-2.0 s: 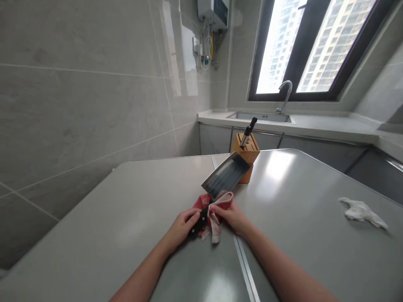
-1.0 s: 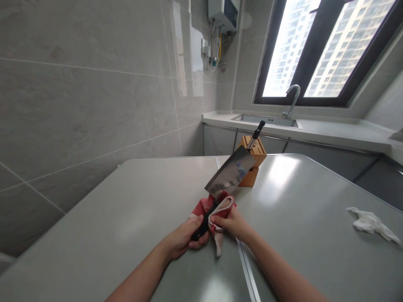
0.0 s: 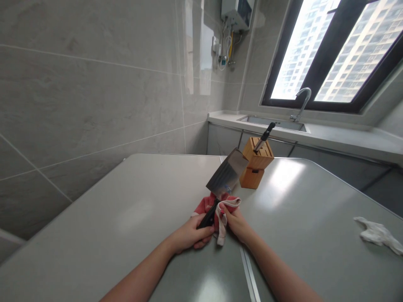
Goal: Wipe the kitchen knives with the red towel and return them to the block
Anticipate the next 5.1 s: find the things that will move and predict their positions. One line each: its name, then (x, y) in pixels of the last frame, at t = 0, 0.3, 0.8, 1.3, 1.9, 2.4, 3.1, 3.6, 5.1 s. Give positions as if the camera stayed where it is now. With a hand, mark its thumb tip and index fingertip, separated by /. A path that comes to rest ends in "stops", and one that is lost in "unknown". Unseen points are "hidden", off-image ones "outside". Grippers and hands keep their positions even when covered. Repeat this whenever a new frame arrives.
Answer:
right hand: (221, 203)/(219, 209) (223, 202)/(219, 207) (216, 211)/(217, 212) stops

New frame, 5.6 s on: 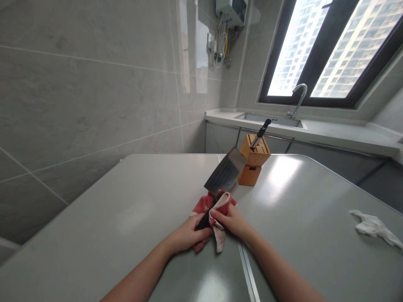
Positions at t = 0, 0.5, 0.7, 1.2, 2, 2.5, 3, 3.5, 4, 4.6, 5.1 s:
right hand: (212, 211)/(213, 210) (211, 211)/(213, 211) (211, 211)/(214, 211) (213, 208)/(215, 213) (217, 203)/(217, 211) (220, 200)/(217, 210) (213, 209)/(214, 212) (210, 227)/(211, 210) (211, 220)/(213, 211) (219, 202)/(218, 207) (212, 212)/(215, 216)

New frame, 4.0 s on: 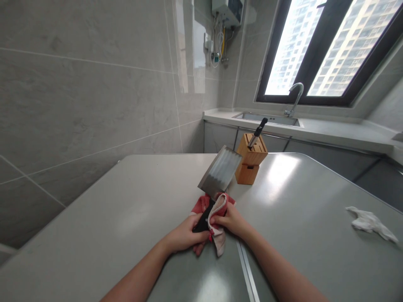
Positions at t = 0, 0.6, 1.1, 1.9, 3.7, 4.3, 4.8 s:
steel cleaver with black handle: (217, 180) (214, 181) (213, 181) (229, 184) (244, 189) stops
red towel with white border: (214, 217) (215, 214) (214, 215) (214, 212) (212, 209) (211, 213) (212, 208)
left hand: (214, 234)/(214, 230) (214, 232)/(211, 231) (213, 231)/(214, 227) (209, 225)/(209, 219) (205, 211)/(210, 225) (205, 210)/(212, 217) (205, 212)/(210, 226)
right hand: (210, 220)/(212, 211) (217, 201)/(216, 207) (211, 211)/(213, 216) (210, 207)/(210, 204) (214, 205)/(211, 212) (205, 218)/(206, 211) (220, 200)/(218, 209)

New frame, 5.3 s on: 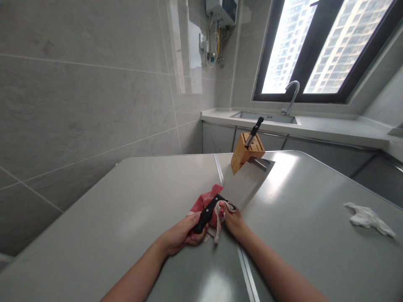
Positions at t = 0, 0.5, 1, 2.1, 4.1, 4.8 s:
steel cleaver with black handle: (239, 190) (240, 191) (242, 192) (238, 194) (282, 130) (328, 89)
left hand: (201, 212)/(206, 228) (199, 212)/(208, 228) (201, 212)/(206, 229) (203, 214)/(205, 233) (253, 144)/(246, 137) (324, 36)/(314, 51)
right hand: (220, 201)/(218, 208) (218, 205)/(216, 208) (216, 208)/(214, 210) (213, 210)/(212, 203) (212, 209)/(218, 208) (213, 208)/(217, 208)

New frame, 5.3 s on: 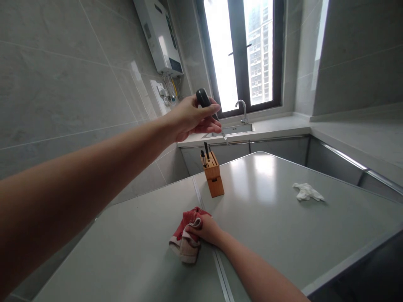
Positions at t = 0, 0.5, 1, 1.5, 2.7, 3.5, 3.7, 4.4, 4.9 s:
steel cleaver with black handle: (213, 116) (213, 128) (213, 134) (214, 144) (217, 155) (218, 161) stops
left hand: (219, 107)/(217, 106) (222, 122)/(219, 119) (224, 128)/(220, 126) (226, 135)/(220, 135) (226, 150)/(220, 150) (187, 197)/(188, 195) (173, 221)/(175, 220) (171, 234)/(172, 219) (173, 231)/(171, 220)
right hand: (188, 230)/(195, 229) (187, 229)/(196, 230) (188, 229)/(196, 229) (187, 230)/(194, 228) (187, 231)/(193, 230) (188, 228)/(190, 223) (189, 219)/(190, 219) (199, 201)/(184, 208) (193, 216)/(194, 209)

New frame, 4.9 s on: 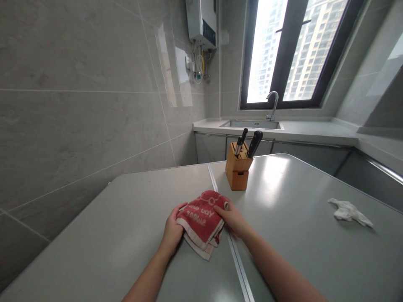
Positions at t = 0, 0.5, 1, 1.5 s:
red towel with white border: (203, 221) (201, 222) (199, 226) (224, 216)
left hand: (189, 215)/(187, 203) (179, 220)/(183, 203) (186, 212)/(188, 207) (201, 224)/(204, 208)
right hand: (214, 206)/(214, 198) (219, 209)/(219, 198) (215, 208)/(209, 202) (234, 193)/(235, 183)

